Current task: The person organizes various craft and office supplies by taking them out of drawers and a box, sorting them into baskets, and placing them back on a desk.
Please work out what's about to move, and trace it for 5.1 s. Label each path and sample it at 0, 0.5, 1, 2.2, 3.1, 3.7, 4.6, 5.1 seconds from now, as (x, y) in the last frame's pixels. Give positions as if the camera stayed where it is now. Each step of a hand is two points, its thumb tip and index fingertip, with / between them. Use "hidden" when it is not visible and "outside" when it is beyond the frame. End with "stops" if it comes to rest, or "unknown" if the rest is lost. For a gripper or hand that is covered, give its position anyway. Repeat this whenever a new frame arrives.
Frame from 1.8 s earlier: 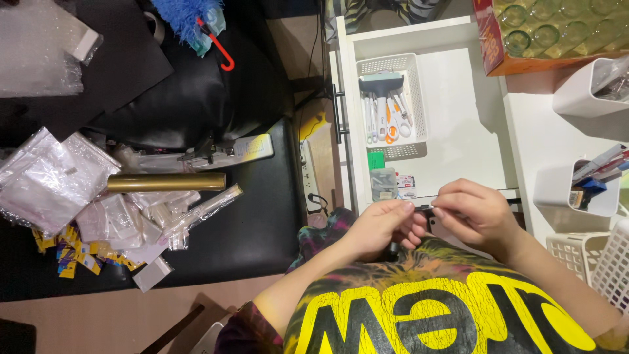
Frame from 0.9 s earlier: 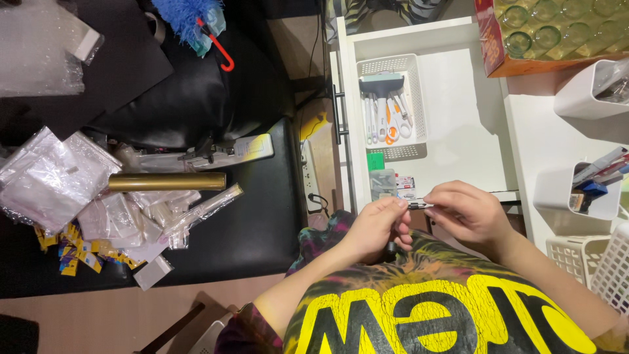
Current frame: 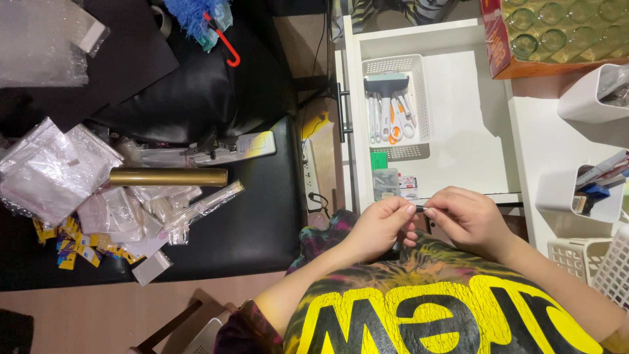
black ratchet tool handle: (400, 234) (397, 232) (396, 235) (398, 239) (394, 236) (389, 221) (379, 191) (387, 194)
small black tool bit: (421, 208) (418, 205) (415, 206) (417, 206) (440, 192) (431, 197) (414, 191) (406, 192)
left hand: (413, 211)/(418, 221) (407, 203)/(411, 223) (408, 204)/(408, 227) (410, 199)/(407, 226) (402, 227)/(414, 230) (359, 260)/(363, 249) (376, 202)/(389, 196) (400, 216)/(391, 189)
right hand: (430, 212)/(427, 217) (430, 210)/(426, 203) (427, 213)/(424, 212) (431, 215)/(426, 211) (454, 197)/(450, 206) (444, 201)/(439, 203) (432, 200)/(428, 199) (421, 204)/(421, 199)

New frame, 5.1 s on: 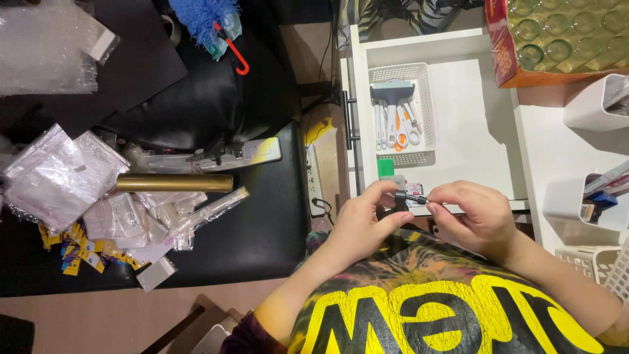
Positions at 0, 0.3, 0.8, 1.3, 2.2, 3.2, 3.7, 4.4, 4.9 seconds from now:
black ratchet tool handle: (398, 202) (403, 206) (406, 202) (408, 202) (410, 203) (412, 206) (411, 205) (416, 211) (411, 209)
left hand: (412, 223)/(402, 196) (414, 227)/(412, 200) (408, 217)/(410, 201) (410, 219)/(407, 202) (412, 221)/(411, 204) (412, 224)/(411, 205) (411, 224)/(411, 205) (421, 228)/(415, 221) (417, 225)/(417, 210)
right hand: (434, 212)/(433, 207) (427, 210)/(424, 213) (420, 214)/(419, 201) (428, 208)/(418, 196) (425, 217)/(419, 203) (433, 206)/(420, 217) (430, 212)/(425, 201) (431, 204)/(423, 230) (425, 218)/(421, 202)

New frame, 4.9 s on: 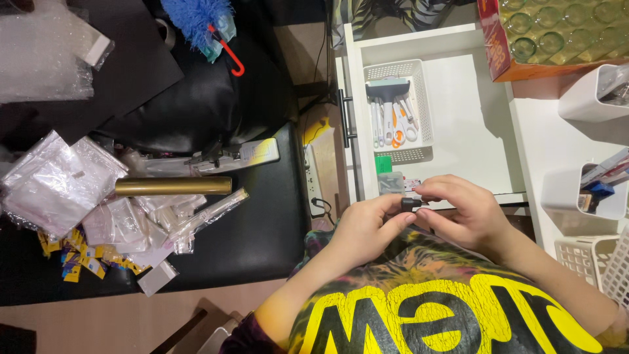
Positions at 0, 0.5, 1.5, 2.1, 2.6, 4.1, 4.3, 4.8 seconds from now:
black ratchet tool handle: (407, 205) (411, 206) (410, 205) (410, 207) (409, 205) (425, 213) (427, 214) (399, 197)
small black tool bit: (419, 204) (423, 205) hidden hidden hidden (435, 213) (437, 213) (458, 194)
left hand: (413, 220)/(414, 206) (416, 222)/(417, 208) (416, 222)/(415, 208) (414, 225)/(415, 212) (410, 224)/(410, 203) (429, 231)/(427, 219) (427, 233)/(423, 224) (409, 208)/(391, 222)
right hand: (421, 214)/(416, 197) (422, 214)/(420, 206) (425, 208)/(414, 209) (424, 209)/(415, 211) (418, 218)/(413, 207) (442, 213)/(430, 222) (442, 223)/(438, 214) (473, 206)/(469, 203)

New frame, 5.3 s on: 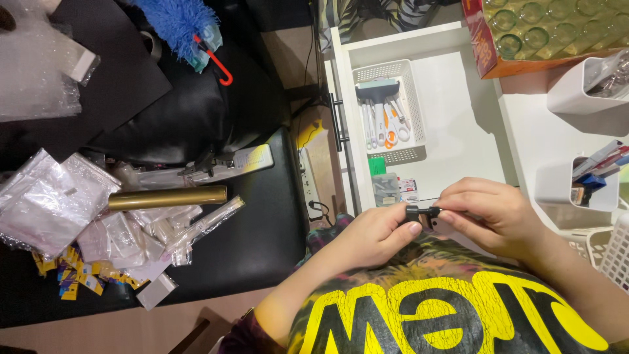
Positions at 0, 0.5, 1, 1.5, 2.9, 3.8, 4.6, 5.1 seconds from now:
black ratchet tool handle: (412, 214) (416, 216) (421, 221) (431, 223) (331, 223) (371, 199) (366, 177) (398, 132)
white drawer with a basket of cutters: (426, 125) (426, 125) (426, 125) (426, 125) (426, 124) (466, 121) stops
left hand: (418, 231)/(414, 232) (422, 235)/(414, 232) (428, 241)/(414, 231) (429, 241)/(416, 229) (330, 214)/(330, 196) (367, 178)/(376, 180) (340, 168)/(340, 164) (318, 221)/(317, 218)
right hand: (446, 223)/(438, 215) (432, 227)/(424, 213) (435, 230)/(425, 221) (445, 231)/(437, 219) (355, 224)/(360, 217) (455, 203)/(462, 203) (384, 207)/(380, 199) (399, 150)/(400, 149)

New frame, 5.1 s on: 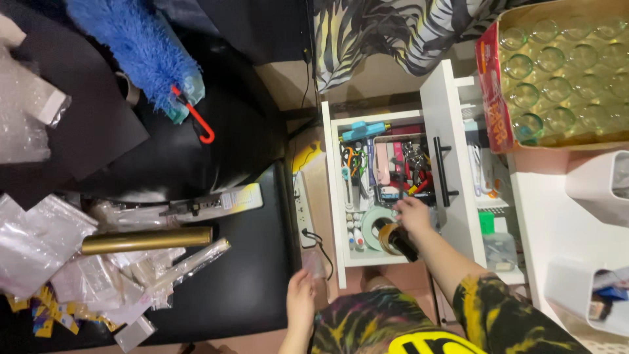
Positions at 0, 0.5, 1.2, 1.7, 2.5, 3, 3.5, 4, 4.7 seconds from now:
black ratchet tool handle: (401, 187) (409, 165) (405, 158) (405, 158) (358, 189) (359, 180) (376, 189) hidden hidden
white drawer with a basket of cutters: (475, 179) (475, 179) (475, 179) (475, 179) (475, 179) (475, 179) (475, 179) (466, 189) (443, 189)
white drawer full of craft tools: (381, 187) (381, 187) (381, 187) (381, 187) (381, 187) (381, 187) (381, 187) (381, 187) (363, 174)
tape roll with black handle: (395, 238) (395, 238) (395, 238) (395, 238) (395, 238) (395, 238) (406, 237) (422, 254) hidden
left hand: (309, 283)/(308, 276) (298, 255)/(309, 260) (302, 254)/(311, 261) (298, 252)/(302, 259) (304, 258)/(311, 262) (306, 252)/(313, 254) (311, 304)/(312, 299) (456, 267)/(434, 250) (416, 265)/(392, 222)
right hand: (401, 208)/(402, 204) (414, 189)/(413, 186) (410, 177)/(410, 177) (405, 169)/(411, 170) (357, 196)/(360, 194) (356, 201)/(363, 199) (413, 255)/(414, 243) (466, 299)/(485, 283) (417, 320)/(416, 302)

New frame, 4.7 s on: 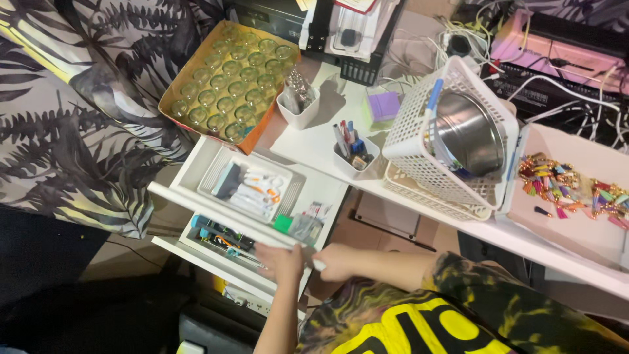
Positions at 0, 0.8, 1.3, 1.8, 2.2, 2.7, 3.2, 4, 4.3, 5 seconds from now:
white drawer with a basket of cutters: (260, 200) (245, 215) (244, 220) (245, 222) (238, 212) stops
stainless steel bowl: (467, 135) (467, 135) (469, 131) (477, 122) (440, 209) (360, 254) (317, 254) (310, 246) (302, 233) (308, 219)
stacked white perforated plastic baskets: (450, 140) (450, 140) (450, 140) (450, 140) (450, 140) (450, 140) (448, 136) (486, 36) outside outside
left hand: (299, 253)/(257, 251) (273, 290)/(235, 291) (297, 306)/(265, 307) (309, 297)/(273, 309) (413, 288)/(349, 252) (334, 294)/(304, 279) (289, 292)/(263, 277) (279, 269)/(261, 253) (279, 266)/(257, 253) (296, 258)/(269, 254)
right hand: (324, 281)/(318, 271) (404, 283)/(396, 268) (486, 194)/(480, 177) (485, 184)/(481, 176) (491, 249)/(482, 250) (447, 235)/(436, 234) (447, 201)/(430, 206) (491, 113)/(487, 101) outside outside

